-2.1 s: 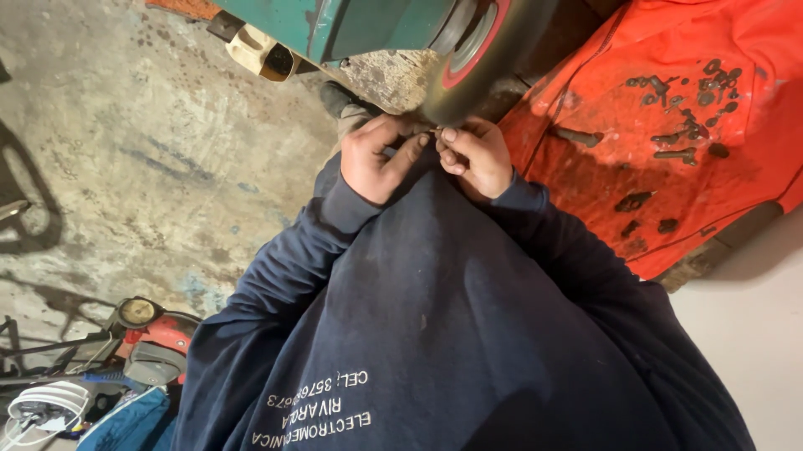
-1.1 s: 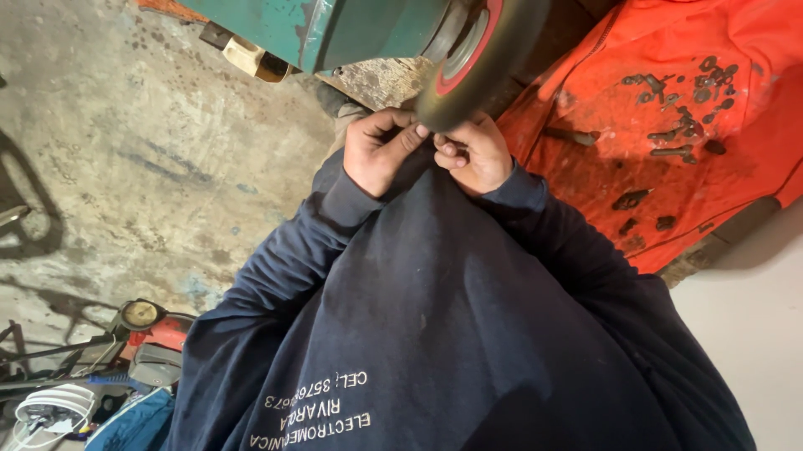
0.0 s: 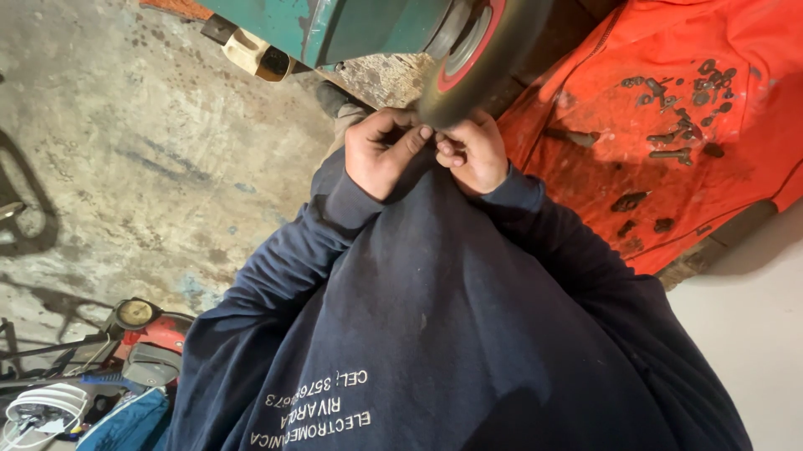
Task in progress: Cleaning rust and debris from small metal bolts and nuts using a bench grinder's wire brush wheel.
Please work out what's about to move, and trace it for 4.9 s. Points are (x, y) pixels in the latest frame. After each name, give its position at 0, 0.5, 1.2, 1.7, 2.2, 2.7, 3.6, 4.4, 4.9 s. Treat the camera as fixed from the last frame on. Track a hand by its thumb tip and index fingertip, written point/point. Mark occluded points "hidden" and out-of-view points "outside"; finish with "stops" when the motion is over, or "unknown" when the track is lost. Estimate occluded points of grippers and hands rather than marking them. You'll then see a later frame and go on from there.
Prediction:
right hand: (450, 121)/(447, 119) (446, 131)/(446, 133) (447, 122)/(440, 129) (445, 123)/(432, 127) (449, 121)/(435, 126) (451, 117)/(439, 124) (452, 127)/(450, 128) (452, 124)/(439, 126) (450, 125)/(435, 129)

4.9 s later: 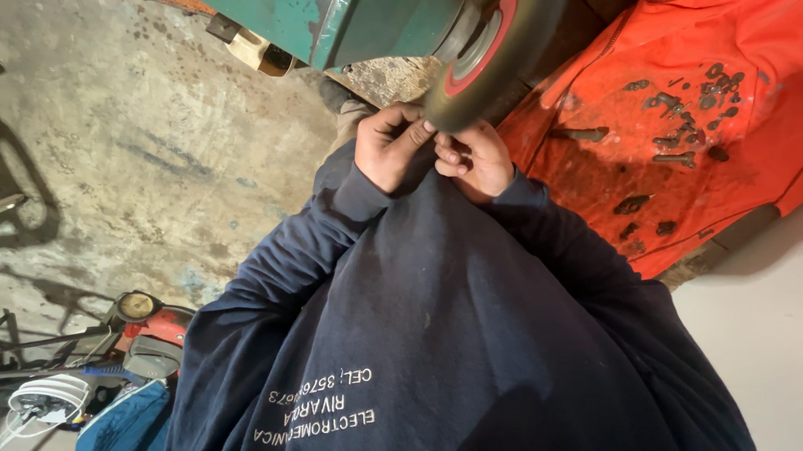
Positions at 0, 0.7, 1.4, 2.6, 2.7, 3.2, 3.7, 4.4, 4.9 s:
left hand: (430, 126)/(434, 124) (433, 125)/(435, 121) (430, 124)/(433, 123) (432, 131)/(436, 124) (432, 135)/(438, 124) (434, 144)/(439, 128) (429, 137)/(430, 124) stops
right hand: (454, 125)/(438, 129) (456, 121)/(441, 128) (450, 117)/(440, 125) (452, 120)/(449, 130) (453, 119)/(451, 126) (455, 127)/(452, 130) (444, 129)/(442, 139) (444, 129)/(445, 124) (440, 135)/(452, 125)

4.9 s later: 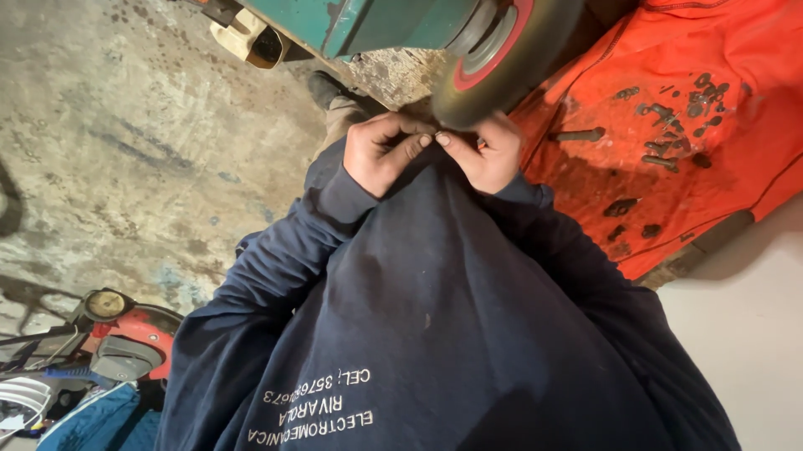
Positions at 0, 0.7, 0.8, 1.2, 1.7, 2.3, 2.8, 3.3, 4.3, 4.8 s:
small thin metal bolt: (434, 134) (437, 137) (438, 136) (446, 130) (445, 128) (445, 128) (447, 128) (447, 129) (615, 12) hidden
left hand: (428, 140)/(428, 131) (428, 141)/(435, 139) (428, 141)/(436, 138) (438, 131)/(438, 136) (436, 125)/(443, 131) (438, 124)/(436, 133) (439, 125)/(439, 131) (438, 125)/(438, 132) (418, 139)/(419, 139) (408, 148)/(409, 143)
right hand: (442, 135)/(454, 126) (441, 139)/(453, 133) (443, 138)/(455, 131) (453, 125)/(458, 116) (451, 120)/(457, 110) (453, 122)/(453, 120) (457, 121)/(455, 123) (457, 122)/(452, 134) (611, 16)/(614, 16) unknown

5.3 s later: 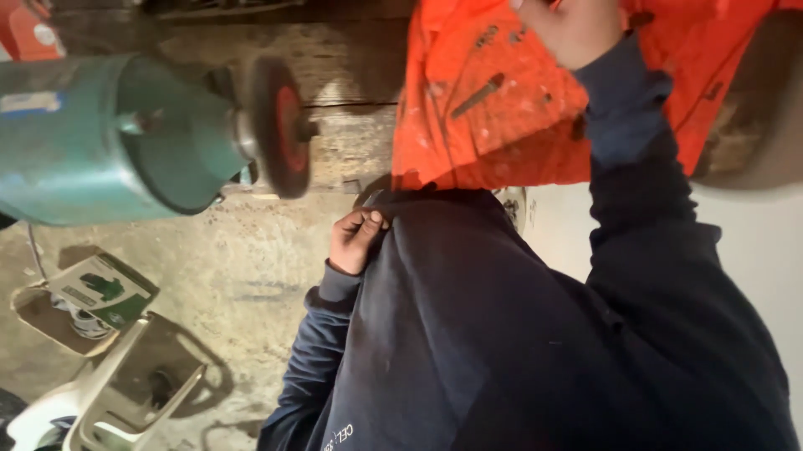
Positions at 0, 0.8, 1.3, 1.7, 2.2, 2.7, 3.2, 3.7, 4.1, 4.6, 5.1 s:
thick rusty metal bolt: hidden (441, 88) (341, 244) (301, 272) (294, 267) (297, 250) (286, 250) (288, 248) (290, 247) (281, 249) (288, 246)
left hand: (377, 216)/(383, 225) (392, 197)/(399, 194) (370, 230)/(367, 216) (338, 251)/(327, 239) (326, 249)/(320, 236) (321, 235)/(334, 228) (306, 234)/(321, 238) (308, 233)/(320, 235) (312, 231)/(324, 231) (307, 235)/(315, 225) (308, 234)/(320, 236)
right hand: outside/(527, 3) (448, 101)/(447, 84) (393, 219)/(389, 194) (363, 230)/(361, 207) (360, 213)/(352, 220) (358, 210)/(351, 220) (353, 207)/(359, 218) (358, 201)/(355, 210) (357, 196)/(354, 207) (349, 201)/(347, 214) (352, 198)/(354, 217)

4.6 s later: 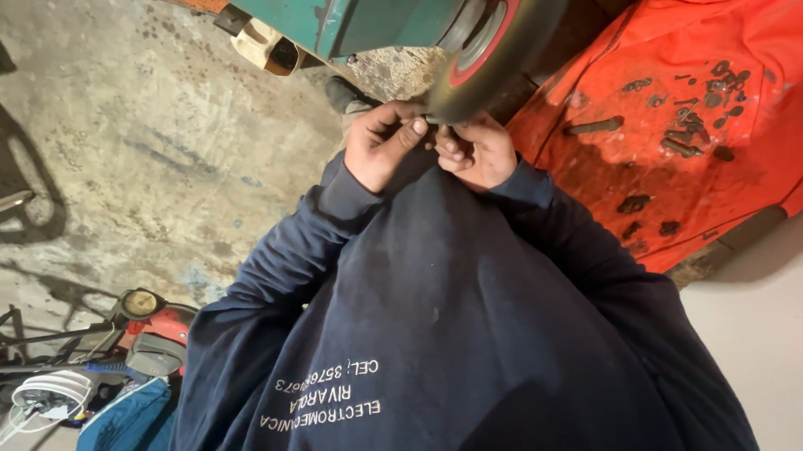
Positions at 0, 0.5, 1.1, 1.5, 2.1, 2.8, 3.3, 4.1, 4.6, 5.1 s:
left hand: (421, 125)/(429, 120) (420, 124)/(425, 135) (417, 120)/(422, 138) (426, 121)/(431, 135) (419, 121)/(425, 130) (416, 120)/(421, 131) (425, 121)/(433, 134) (416, 120)/(426, 121) (418, 120)/(420, 136) (421, 113)/(426, 124)

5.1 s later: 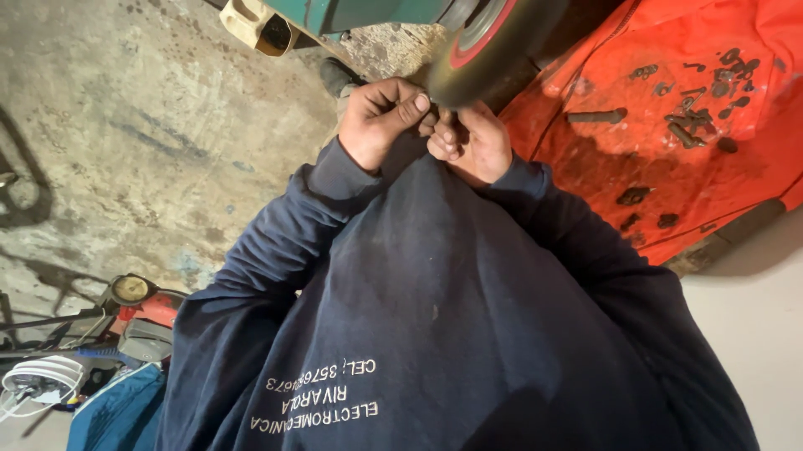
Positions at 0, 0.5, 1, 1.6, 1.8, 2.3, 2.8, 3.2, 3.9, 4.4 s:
right hand: (471, 105)/(451, 120) (470, 100)/(452, 121) (461, 108)/(440, 125) (459, 106)/(444, 130) (461, 98)/(446, 121) (466, 95)/(449, 122) (467, 99)/(448, 123) (475, 103)/(457, 123) (451, 112)/(433, 123) (444, 113)/(430, 133)

